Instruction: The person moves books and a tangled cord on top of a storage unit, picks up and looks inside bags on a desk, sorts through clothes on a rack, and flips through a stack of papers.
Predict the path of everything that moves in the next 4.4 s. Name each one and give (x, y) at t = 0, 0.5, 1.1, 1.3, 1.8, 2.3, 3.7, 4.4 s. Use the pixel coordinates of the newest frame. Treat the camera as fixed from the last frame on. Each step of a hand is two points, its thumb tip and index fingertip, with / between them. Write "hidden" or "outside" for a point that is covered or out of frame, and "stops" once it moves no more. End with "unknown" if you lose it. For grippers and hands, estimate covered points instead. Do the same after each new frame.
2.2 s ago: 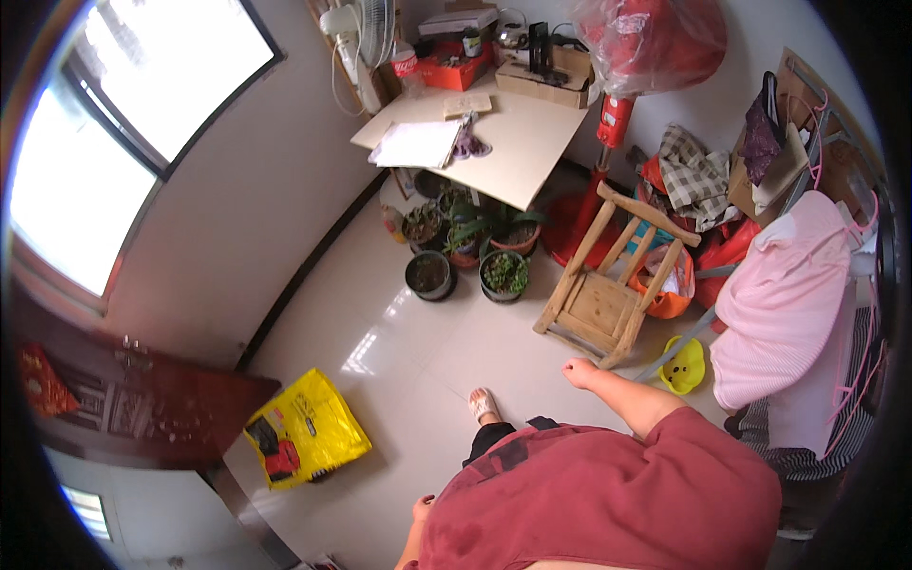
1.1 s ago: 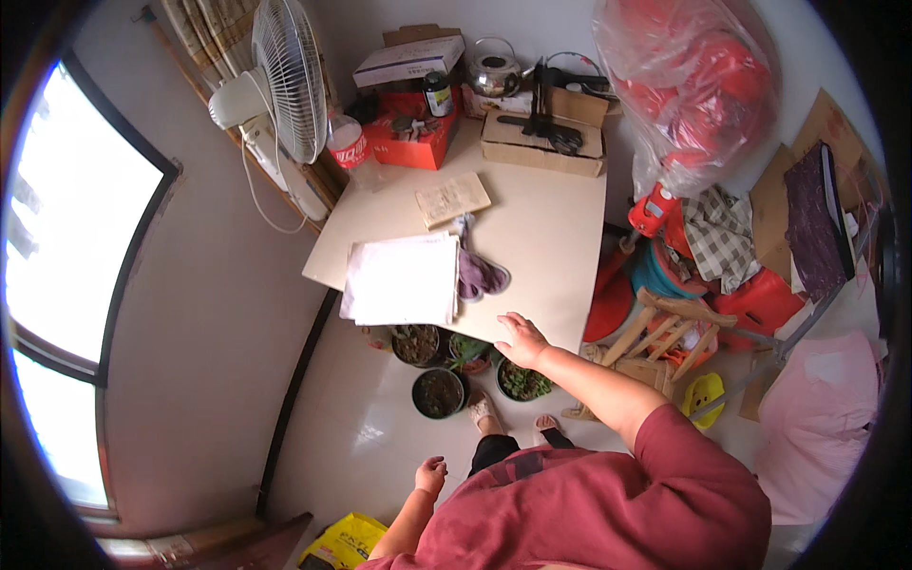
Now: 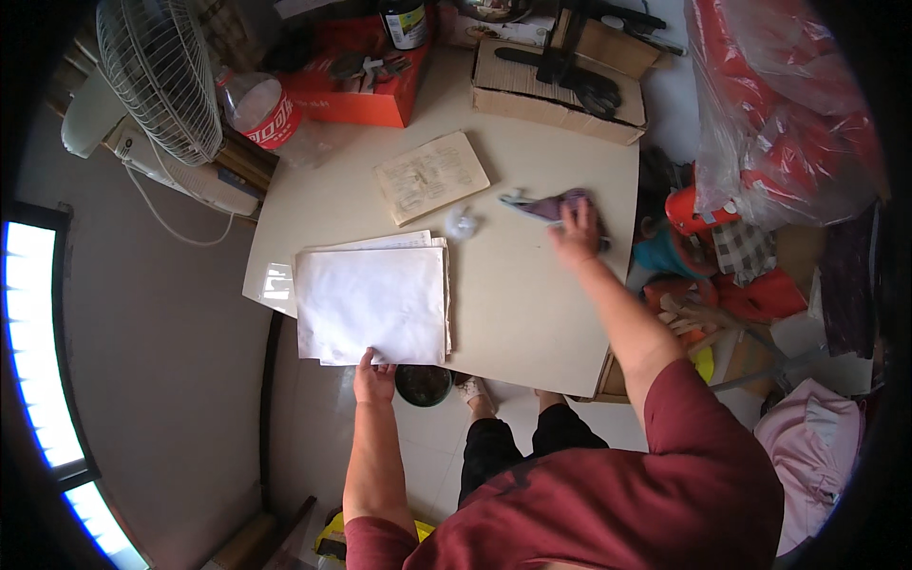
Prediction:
purple striped cloth: (561, 209) (533, 252) (549, 266) (549, 266) (523, 249) (567, 304) (592, 296) (570, 302)
crumpled white tissue: (460, 222) (460, 222) (486, 243) (551, 182) (557, 138) stops
yellowed handwritten paper stack: (373, 302) (373, 302) (373, 302) (373, 302) (370, 301) (370, 303) (499, 262) (534, 307)
left hand: (368, 350)/(373, 348) (370, 362)/(371, 359) (395, 390)/(397, 381) (387, 378)/(394, 372) (355, 350)/(361, 352) (350, 340)/(355, 340) (442, 363)/(433, 352) (447, 354)/(438, 352)
right hand: (547, 233)/(562, 208) (548, 263)/(543, 243) (494, 237)/(492, 232) (552, 192)/(556, 185) (528, 270)/(526, 246) (580, 303)/(568, 285) (539, 311)/(541, 283) (571, 309)/(567, 286)

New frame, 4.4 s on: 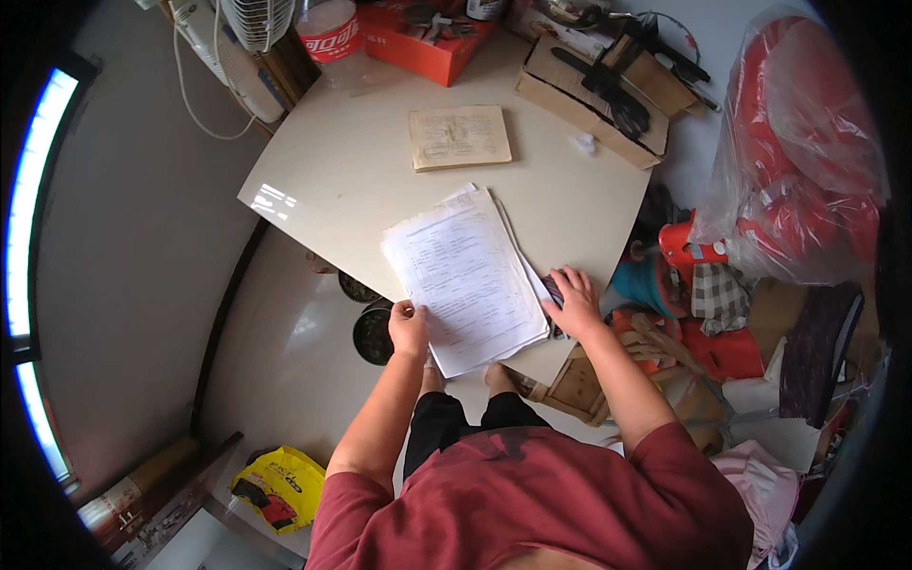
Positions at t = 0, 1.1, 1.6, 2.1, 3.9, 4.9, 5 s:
purple striped cloth: (554, 289) (574, 267) (581, 277) stops
yellowed handwritten paper stack: (524, 264) (524, 264) (524, 264) (524, 264) (494, 286) stops
sheaf of printed white papers: (465, 282) (464, 283) (463, 277) (466, 278) (367, 288) (343, 315) (341, 317)
left hand: (423, 307)/(415, 304) (450, 316)/(427, 280) (437, 333)/(427, 324) (463, 330)/(461, 315) (367, 337)/(368, 330) (346, 362)/(347, 354) (344, 363)/(345, 355)
right hand: (552, 297)/(554, 275) (577, 283)/(568, 263) (469, 341)/(473, 316) (487, 320)/(487, 307) (534, 285)/(532, 255) (547, 354)/(543, 344) (539, 351)/(542, 347)

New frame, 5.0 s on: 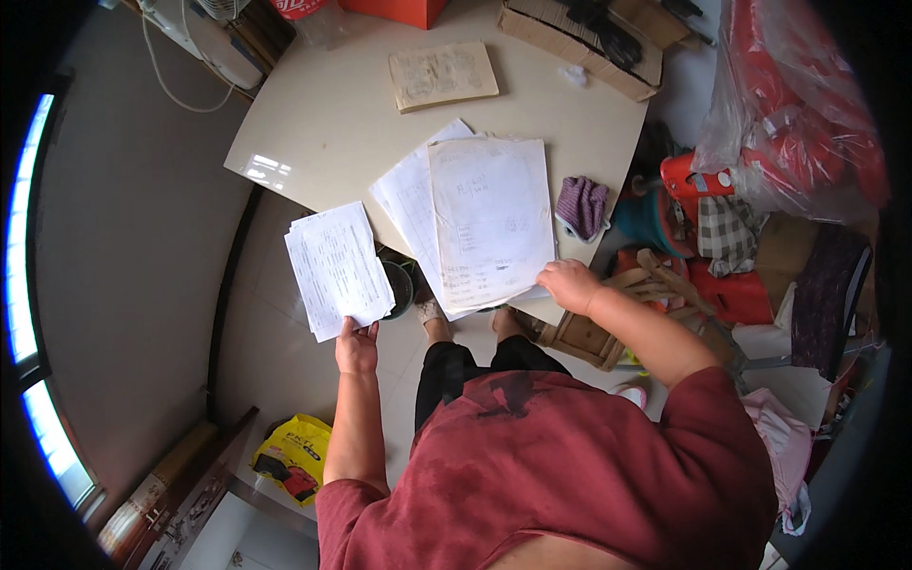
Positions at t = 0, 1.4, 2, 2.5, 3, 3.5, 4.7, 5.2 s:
purple striped cloth: (581, 207) (581, 207) (581, 207) (581, 207) (581, 207) (581, 207) (547, 177) (521, 221)
yellowed handwritten paper stack: (490, 222) (495, 231) (491, 223) (490, 225) (491, 228) (489, 230) (536, 215) (536, 215)
sheaf of printed white papers: (339, 269) (335, 276) (332, 283) (332, 284) (333, 284) (335, 285) (379, 205) (374, 212)
right hand: (545, 288)/(548, 283) (609, 151)/(605, 143) (537, 282)/(529, 269) (534, 298)/(529, 271) (533, 285)/(535, 283) (535, 289)/(542, 282) (557, 184)/(558, 166) (527, 220)/(523, 217)

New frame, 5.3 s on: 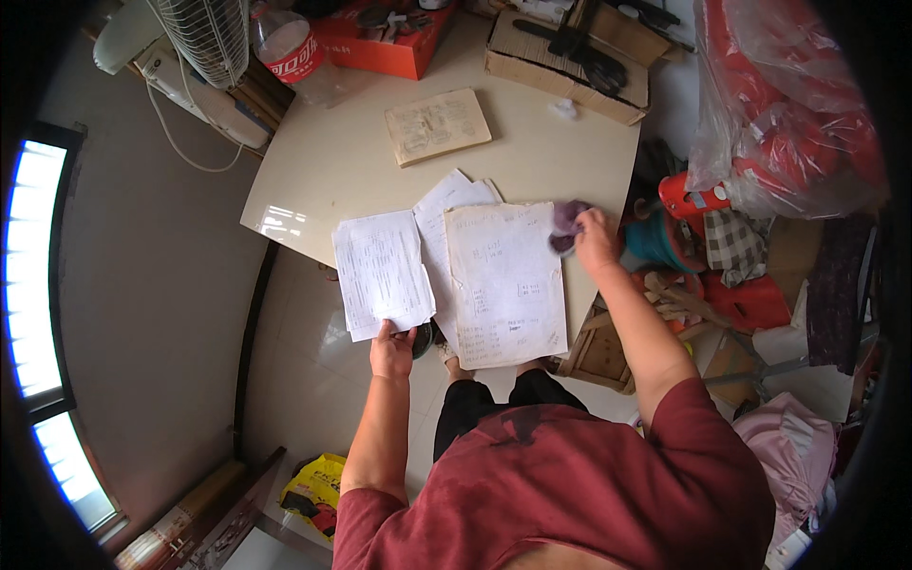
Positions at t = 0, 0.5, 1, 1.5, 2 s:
purple striped cloth: (569, 225) (605, 204) stops
sheaf of printed white papers: (383, 274) (432, 269) (502, 284) (483, 288) (482, 279)
left hand: (385, 319)/(386, 312) (427, 325)/(429, 312) (488, 326)/(451, 299) (470, 300)/(487, 293) (432, 314)/(440, 304)
right hand: (581, 233)/(578, 223) (512, 253)/(503, 255) (519, 271)/(517, 270) (509, 276)/(500, 280) (557, 244)/(551, 249)

